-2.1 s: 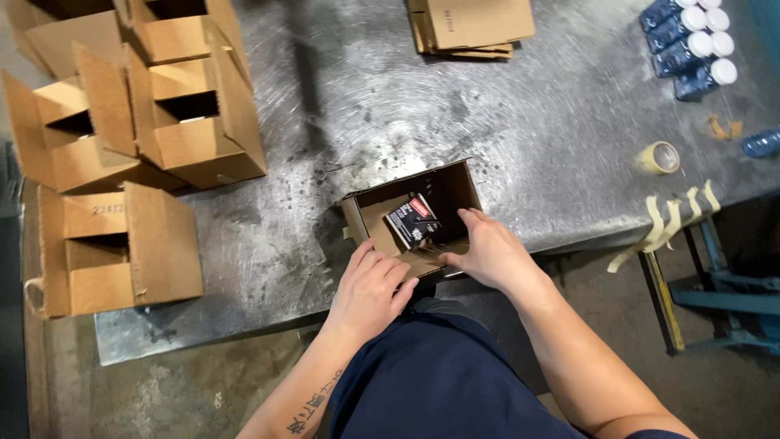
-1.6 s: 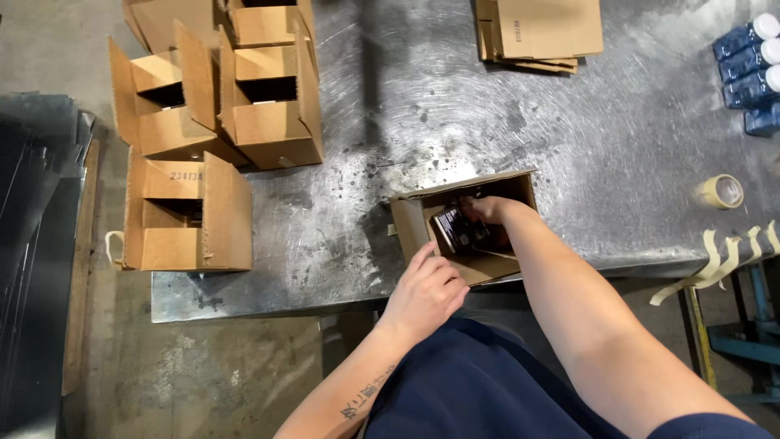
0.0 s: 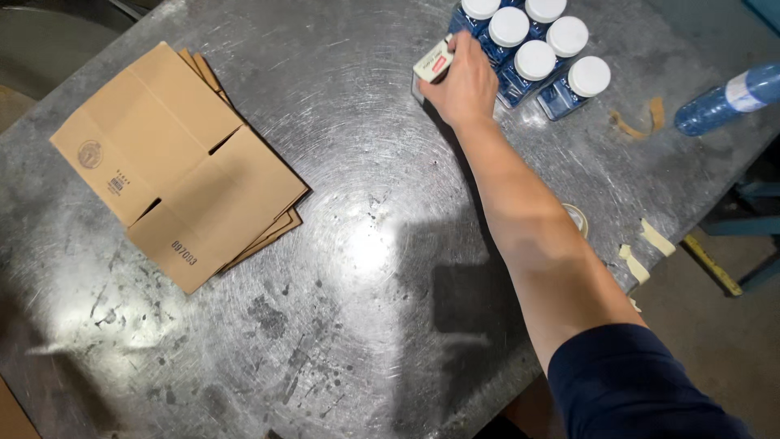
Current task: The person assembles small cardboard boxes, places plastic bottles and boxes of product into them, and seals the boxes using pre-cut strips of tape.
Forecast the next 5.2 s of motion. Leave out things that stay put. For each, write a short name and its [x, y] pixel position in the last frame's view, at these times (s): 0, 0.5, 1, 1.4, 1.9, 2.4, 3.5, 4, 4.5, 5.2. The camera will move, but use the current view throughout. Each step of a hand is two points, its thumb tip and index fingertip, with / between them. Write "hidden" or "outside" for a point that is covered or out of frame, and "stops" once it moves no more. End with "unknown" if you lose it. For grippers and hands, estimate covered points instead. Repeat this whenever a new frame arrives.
medium brown cardboard box: hidden hidden outside [303, 436] [300, 394] [307, 415] outside outside outside outside
small black and white product carton: [433, 66] [426, 38] [418, 43] stops
strip of masking tape: hidden hidden hidden hidden outside outside outside [551, 331] [539, 315] [546, 361]
right hand: [422, 85]/[450, 54] [414, 52]/[444, 23] [334, 305]/[347, 289] outside outside outside outside [553, 341]/[553, 348] [545, 326]/[573, 321] outside

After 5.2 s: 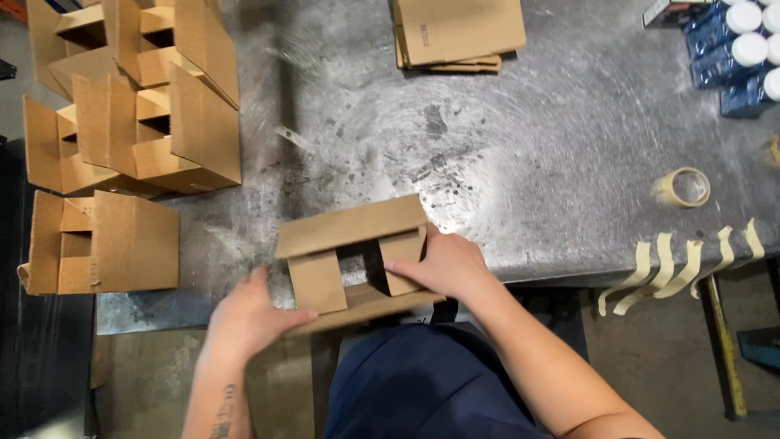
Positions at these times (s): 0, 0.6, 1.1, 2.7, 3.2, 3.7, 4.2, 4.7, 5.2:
medium brown cardboard box: [357, 262] [392, 194] [339, 29] stops
long narrow cardboard box: hidden hidden hidden outside outside outside [401, 170] [403, 208] [392, 244]
blue bottle with white cap: hidden hidden hidden outside outside [277, 43] [401, 182] [381, 220] [366, 242]
left hand: [330, 313]/[282, 284] [280, 285]/[262, 231] [261, 262]/[263, 247] unknown
right hand: [386, 261]/[429, 229] [412, 275]/[421, 242] [443, 262]/[443, 246] outside/[259, 15] outside outside [407, 231]/[414, 221] [347, 317]/[343, 303] [379, 254]/[395, 229]

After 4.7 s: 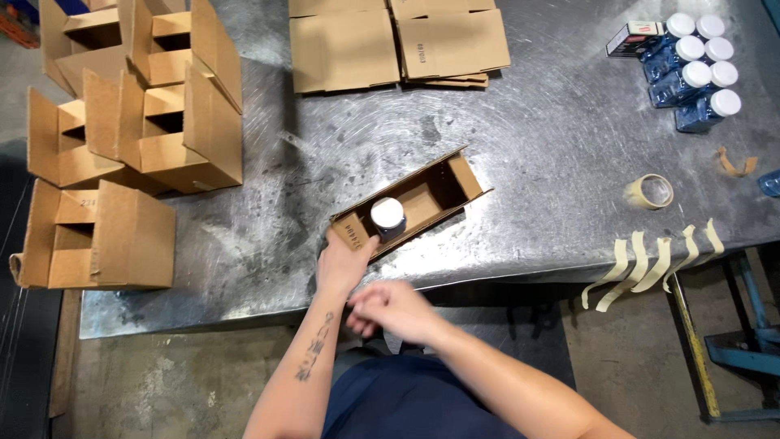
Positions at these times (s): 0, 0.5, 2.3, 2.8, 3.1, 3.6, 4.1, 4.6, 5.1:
long narrow cardboard box: [408, 205] [399, 237] hidden hidden hidden [399, 252] [400, 220] [392, 218] [381, 210]
blue bottle with white cap: [388, 216] [374, 237] [682, 112] [692, 99] [684, 108] [674, 111] stops
left hand: [383, 241]/[340, 235] [341, 237]/[318, 216] unknown
right hand: [359, 304]/[354, 293] [386, 247]/[400, 226] [675, 122]/[699, 103] [680, 117]/[738, 104] [668, 120]/[714, 120] [556, 199]/[545, 190] [462, 229]/[480, 215] [485, 223]/[475, 202] [456, 230]/[484, 196]

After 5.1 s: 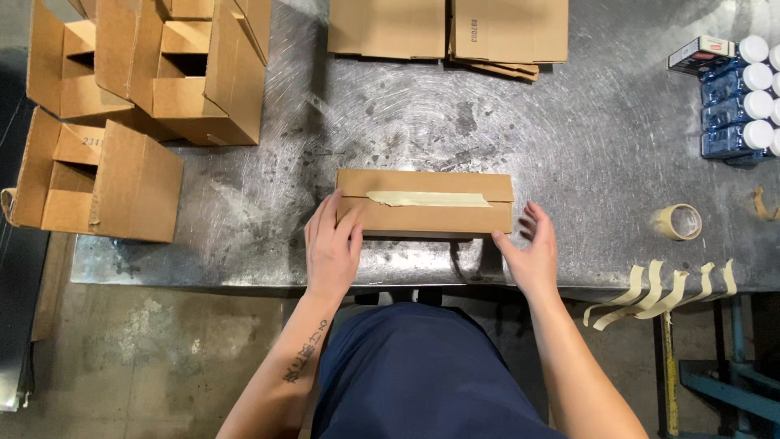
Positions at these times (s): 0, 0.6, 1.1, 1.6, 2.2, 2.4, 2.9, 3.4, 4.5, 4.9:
long narrow cardboard box: [424, 204] [426, 200] [427, 201] [426, 201] [419, 202] [414, 200] [398, 200] [396, 200] [399, 197] [413, 206]
strip of masking tape: [429, 199] [452, 197] [448, 198] [455, 197] [637, 282] [690, 353] [622, 287] [595, 280] [598, 292] [598, 292]
left hand: [359, 223]/[354, 205] [373, 208]/[364, 193] [373, 209]/[363, 193] [372, 208]/[361, 194] [378, 214]/[371, 199] [377, 209]/[368, 196] [370, 212]/[359, 196] [369, 212]/[359, 197] [373, 203]/[369, 194] [342, 196]/[325, 181]
right hand: [496, 236]/[532, 205] [394, 200]/[397, 199] [385, 201]/[391, 196] [406, 185]/[407, 188] [700, 293]/[695, 290] [723, 365]/[724, 364] [619, 294]/[619, 301] [589, 276]/[592, 280] [558, 345]/[556, 349] [537, 249]/[538, 241]

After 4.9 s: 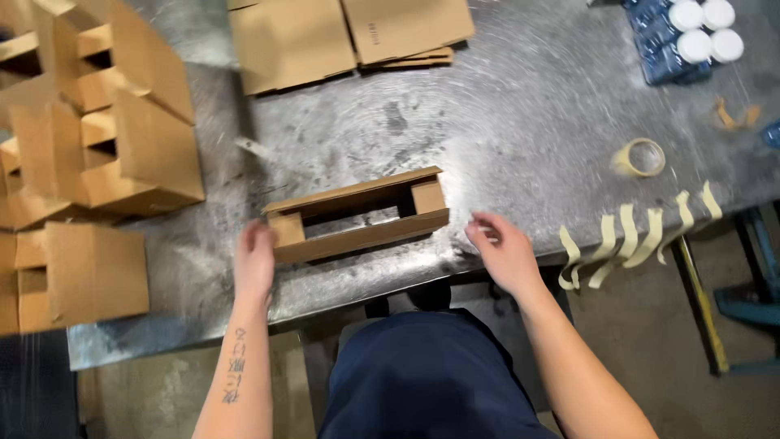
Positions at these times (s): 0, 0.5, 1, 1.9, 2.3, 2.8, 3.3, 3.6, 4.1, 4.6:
long narrow cardboard box: [356, 217] [366, 233] [343, 239] [336, 256] [345, 216] outside [284, 26] stops
small brown cardboard box: [136, 152] [136, 152] [136, 152] [136, 152] [136, 152] [136, 152] [154, 151] [228, 162] [347, 228] [349, 244]
small black and white product carton: hidden hidden hidden hidden hidden [49, 160] [113, 156] [206, 168] [331, 230] [336, 235]
left hand: [266, 231]/[250, 221] [305, 284]/[258, 264] [284, 296]/[238, 271] [262, 288]/[257, 287] [170, 271]/[181, 264] [122, 227]/[119, 215] [168, 161]/[160, 161] [221, 194]/[218, 189] [320, 289]/[335, 269] [306, 279]/[296, 265]
right hand: [466, 231]/[472, 221] [412, 245]/[442, 234] [412, 277]/[414, 249] [386, 240]/[416, 204] [410, 195]/[410, 206] [319, 63]/[321, 73] [357, 227]/[361, 222] [440, 238]/[441, 230] [444, 226]/[439, 216] [345, 257]/[343, 258]

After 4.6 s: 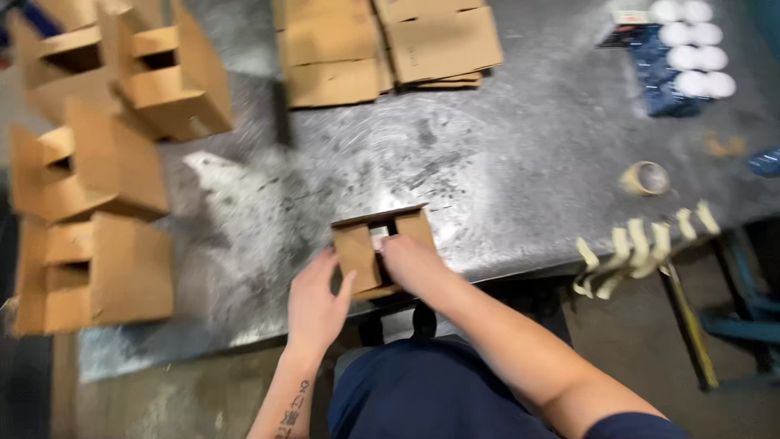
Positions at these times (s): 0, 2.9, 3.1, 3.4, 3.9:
small brown cardboard box: [384, 250] hidden [362, 257] [387, 258] [381, 245]
small black and white product carton: [380, 238] [624, 37] [614, 48] stops
right hand: [389, 258]/[386, 260] [626, 57]/[631, 30] [550, 118]/[550, 106] [439, 224]/[451, 215] [455, 233]/[434, 228]

